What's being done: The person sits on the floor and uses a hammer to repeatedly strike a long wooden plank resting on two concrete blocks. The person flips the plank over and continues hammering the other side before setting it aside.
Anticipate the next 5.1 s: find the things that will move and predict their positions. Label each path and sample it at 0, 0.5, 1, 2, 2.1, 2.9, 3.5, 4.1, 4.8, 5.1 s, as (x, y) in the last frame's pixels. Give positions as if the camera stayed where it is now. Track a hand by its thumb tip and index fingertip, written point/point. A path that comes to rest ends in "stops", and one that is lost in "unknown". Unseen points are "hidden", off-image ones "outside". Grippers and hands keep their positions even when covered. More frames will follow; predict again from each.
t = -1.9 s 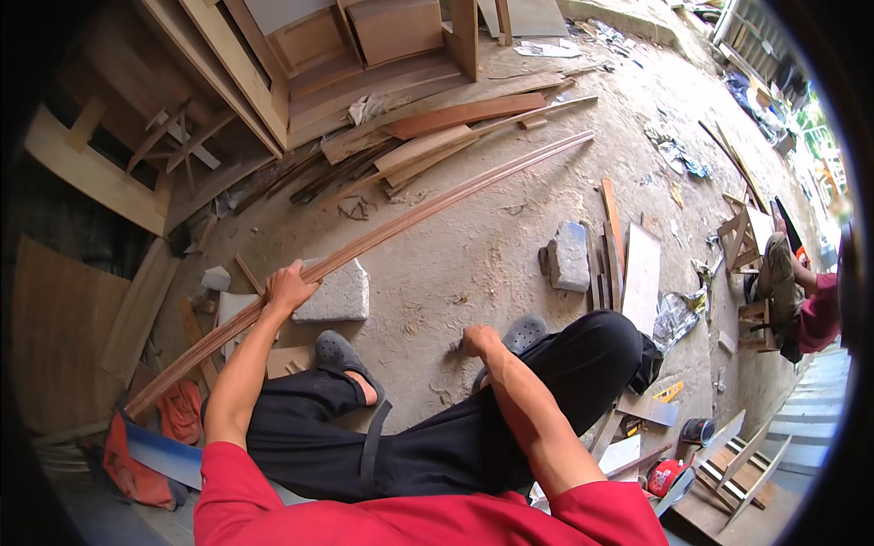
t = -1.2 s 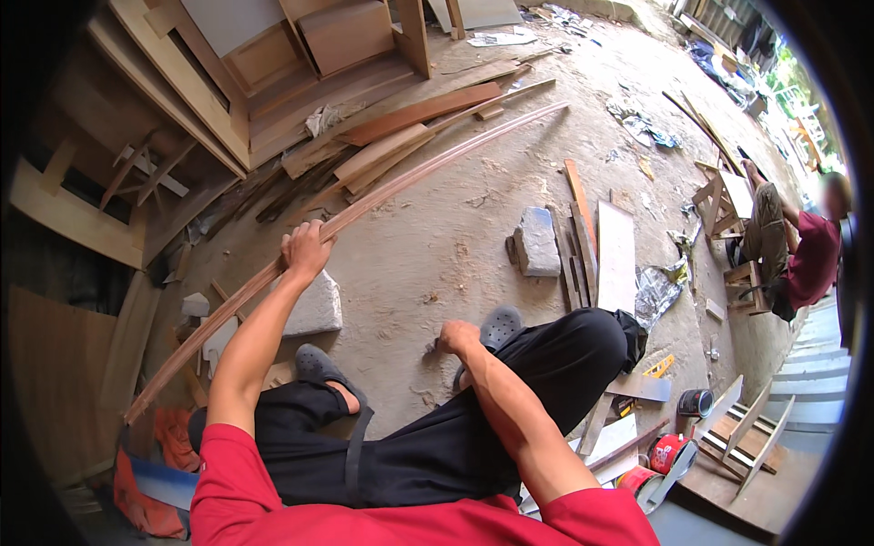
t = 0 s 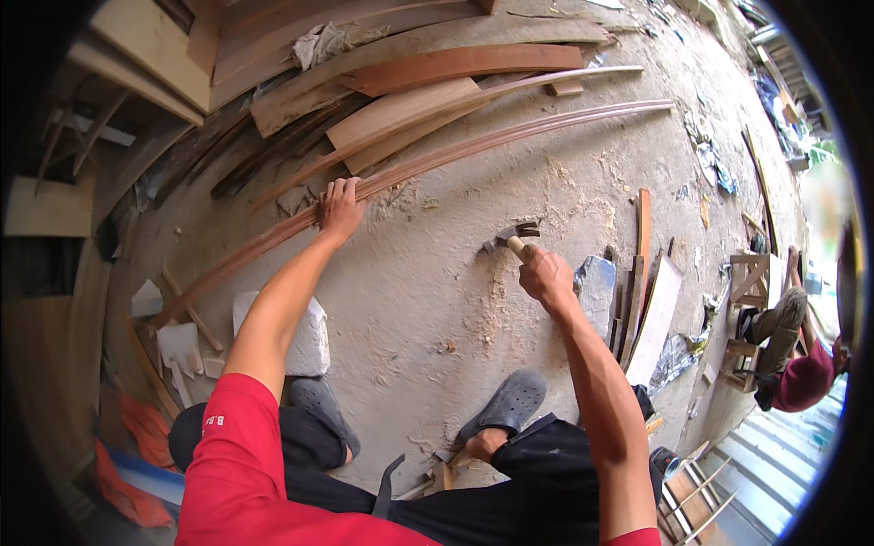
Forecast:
long thin wooden strip: (382, 179) (399, 144) stops
shorter thin wooden strip: (415, 120) (415, 120) (424, 116) (451, 143) stops
reddish-brown plank with a pointed end: (453, 63) (453, 63) (453, 63) (453, 63) (447, 63) (395, 65) (124, 484) outside outside outside
claw hammer with wooden handle: (518, 247) (517, 243) (519, 250) (531, 257) (517, 244) (515, 244) (505, 302) (480, 370) stops
left hand: (363, 203)/(356, 181) (375, 189)/(372, 153) (352, 168)/(347, 150) (400, 94)/(386, 112) (376, 85)/(370, 101) (299, 93)/(295, 92) (87, 346)/(81, 322) (86, 477)/(72, 429) (81, 471)/(106, 471) (67, 429)/(99, 439)
right hand: (529, 265)/(526, 261) (527, 262)/(525, 259) (522, 268)/(526, 264) (535, 273)/(538, 268) (524, 259)/(526, 253) (521, 253)/(521, 256) (512, 309)/(516, 315) (490, 385)/(493, 373) (490, 390)/(495, 383) (486, 389)/(490, 382)

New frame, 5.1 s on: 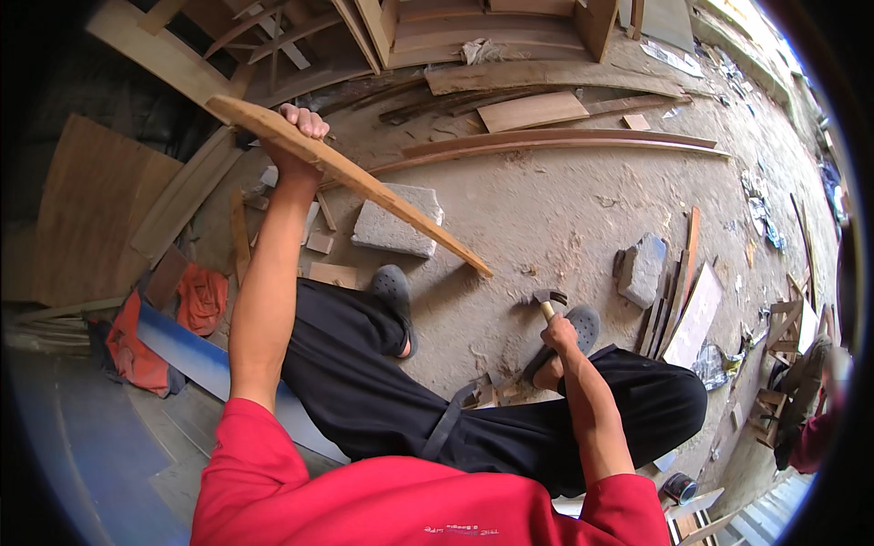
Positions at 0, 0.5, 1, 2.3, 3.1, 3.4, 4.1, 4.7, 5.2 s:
reddish-brown plank with a pointed end: (362, 184) (383, 149) (502, 135) (442, 225) (403, 239) (434, 233) (445, 224) (464, 228) (450, 228)
claw hammer with wooden handle: (548, 311) (557, 269) (627, 171) (668, 281) (587, 255) (590, 269) (606, 315) (586, 311) (585, 311)
small concrete block with blue paint: (642, 269) (642, 269) (642, 269) (642, 269) (582, 245) (568, 252) (573, 245) stops
left hand: (252, 112)/(289, 123) (326, 82)/(363, 79) (480, 82)/(487, 109) (488, 229)/(470, 213) (475, 246)/(453, 238) (512, 258)/(494, 240) (482, 258)/(505, 225) (503, 257)/(521, 223) (479, 256)/(499, 227)
right hand: (550, 327)/(554, 325) (546, 286)/(560, 294) (607, 193)/(610, 205) (646, 285)/(662, 299) (577, 269)/(597, 269) (578, 281)/(594, 284) (588, 327)/(592, 340) (576, 318)/(563, 326) (573, 307)/(574, 314)

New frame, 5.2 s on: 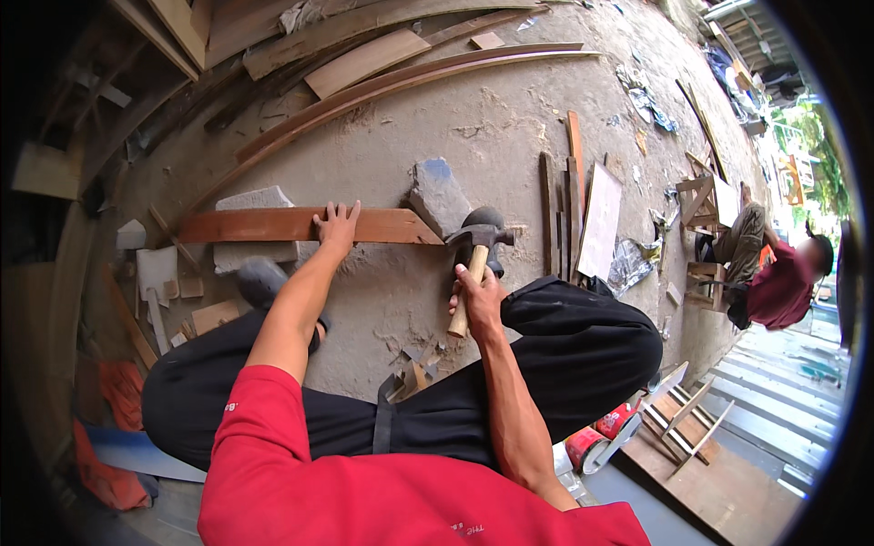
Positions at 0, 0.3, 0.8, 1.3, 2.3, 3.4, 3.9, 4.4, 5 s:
reddish-brown plank with a pointed end: (306, 224) (307, 224) (310, 214) (316, 226) (320, 227) (328, 211) (326, 215) (314, 216) (312, 210)
claw hammer with wooden handle: (477, 265) (482, 261) (491, 270) (496, 265) (465, 248) (495, 231) (491, 206) (510, 212) (486, 229)
left hand: (347, 238)/(357, 201) (357, 245)/(365, 202) (355, 231)/(362, 210) (370, 234)/(361, 225) (380, 242)/(353, 227) (370, 212)/(372, 196) (379, 217)/(370, 203) (380, 224)/(366, 198) (380, 209)/(367, 194)
right hand: (461, 266)/(465, 271) (467, 270)/(477, 269) (479, 276)/(482, 277) (483, 274)/(491, 269) (453, 241)/(462, 243) (483, 225)/(483, 236) (478, 207)/(483, 216) (496, 215)/(501, 225) (472, 228)/(476, 236)

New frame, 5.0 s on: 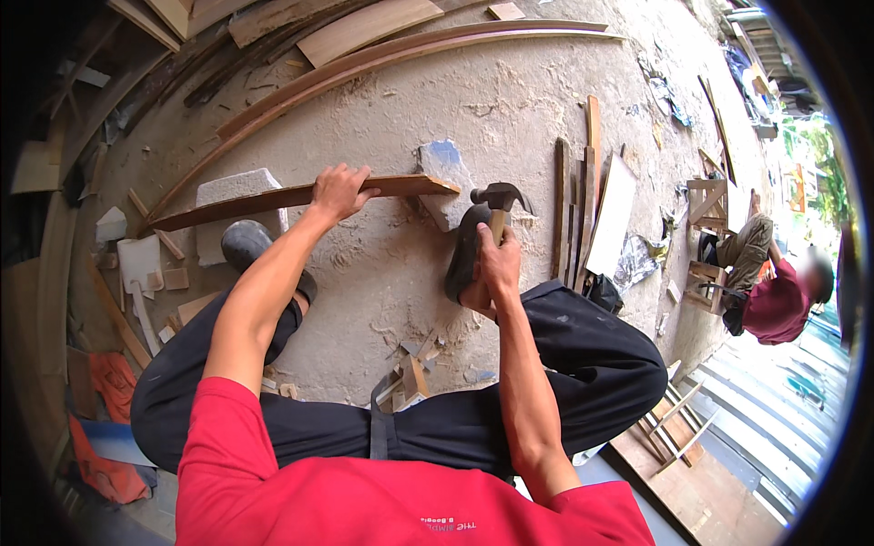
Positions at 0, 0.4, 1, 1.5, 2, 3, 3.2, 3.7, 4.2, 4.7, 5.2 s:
reddish-brown plank with a pointed end: (300, 195) (303, 193) (304, 191) (306, 183) (314, 182) (307, 227) (304, 223) (304, 222) (302, 223) (310, 200) (311, 203)
claw hammer with wooden handle: (497, 225) (477, 218) (466, 228) (480, 224) (509, 217) (475, 229) (472, 234) (458, 232) (451, 232) (471, 220) (472, 194)
left hand: (377, 194)/(363, 177) (381, 186)/(366, 172) (382, 184)/(365, 169) (378, 188)/(369, 153) (358, 194)/(357, 178) (377, 231)/(364, 212) (373, 228)/(361, 209) (374, 228)/(361, 209) (373, 227)/(361, 209) (376, 190)/(359, 178) (378, 195)/(357, 185)
right hand: (482, 224)/(485, 231) (463, 217)/(474, 221) (451, 231)/(457, 238) (466, 226)/(470, 234) (492, 216)/(493, 227) (462, 231)/(469, 229) (455, 238)/(461, 237) (444, 229)/(454, 232) (441, 229)/(449, 234) (456, 215)/(460, 222) (456, 186)/(459, 195)

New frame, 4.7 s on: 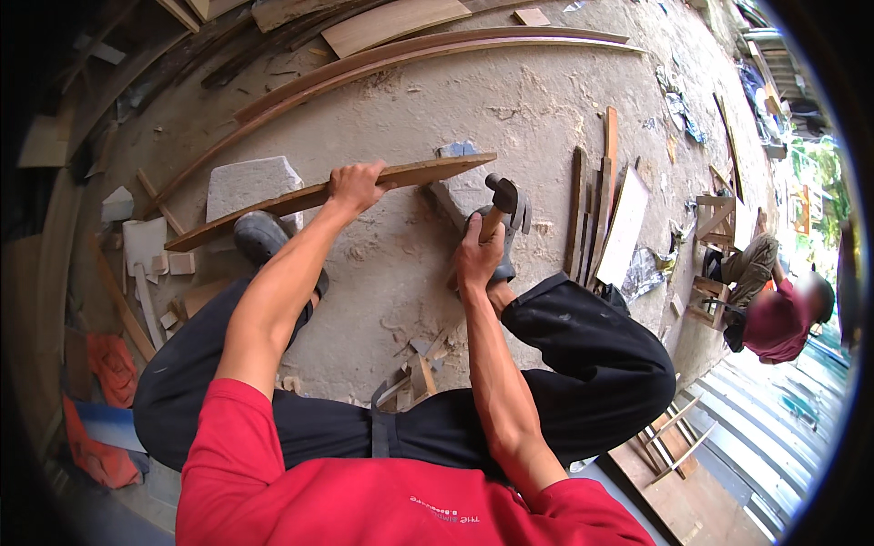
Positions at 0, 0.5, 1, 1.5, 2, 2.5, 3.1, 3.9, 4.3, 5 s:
claw hammer with wooden handle: (490, 222) (494, 197) (493, 194) (482, 173) (499, 162) (499, 168) (486, 162) (514, 158) (525, 194) (485, 160)
left hand: (396, 185)/(378, 173) (396, 191)/(376, 180) (395, 192)/(377, 177) (396, 191)/(379, 177) (400, 192)/(382, 178) (400, 191)/(384, 178) (403, 192)/(385, 181) (388, 189)/(388, 184) (381, 194)/(394, 170) (396, 212)/(382, 170)
right hand: (476, 216)/(479, 223) (479, 188)/(480, 196) (479, 182)/(481, 186) (473, 183)/(481, 180) (484, 164)/(492, 158) (483, 171)/(492, 175) (479, 173)/(485, 155) (509, 176)/(518, 167) (519, 209)/(527, 206) (483, 181)/(497, 179)

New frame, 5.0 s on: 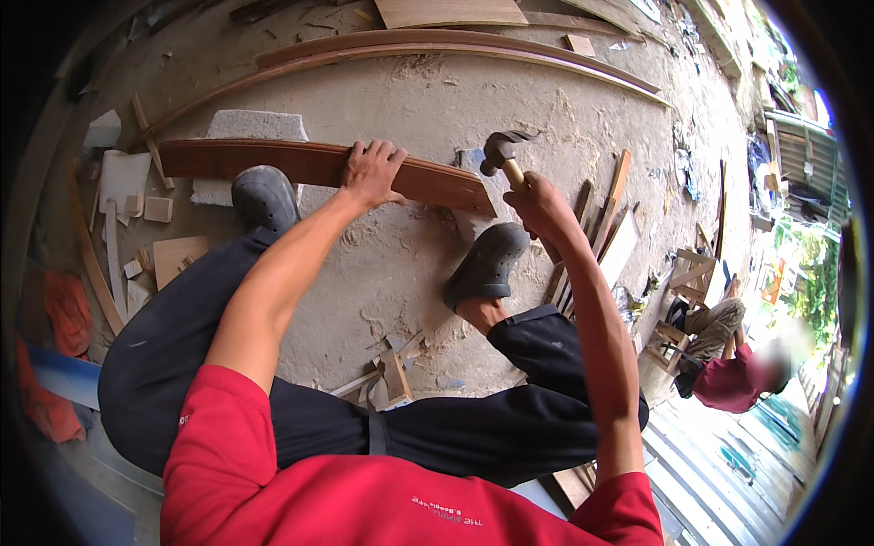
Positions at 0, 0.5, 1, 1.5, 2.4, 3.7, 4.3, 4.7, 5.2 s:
claw hammer with wooden handle: (515, 175) (489, 218) (497, 196) (517, 185) (538, 206) (536, 258) (532, 254) (528, 251) (513, 240)
left hand: (402, 201)/(399, 155) (408, 185)/(410, 155) (414, 189)/(415, 161) (410, 190)/(412, 160) (409, 187)/(410, 157) (379, 168)/(400, 147) (361, 170)/(355, 164) (355, 173)/(362, 161) (374, 191)/(361, 172)
right hand: (509, 195)/(520, 197) (490, 237)/(499, 232) (499, 219)/(505, 207) (509, 204)/(517, 196) (518, 216)/(522, 220) (521, 266)/(519, 265) (516, 262)/(518, 263) (512, 260)/(516, 260) (500, 251)/(502, 249)

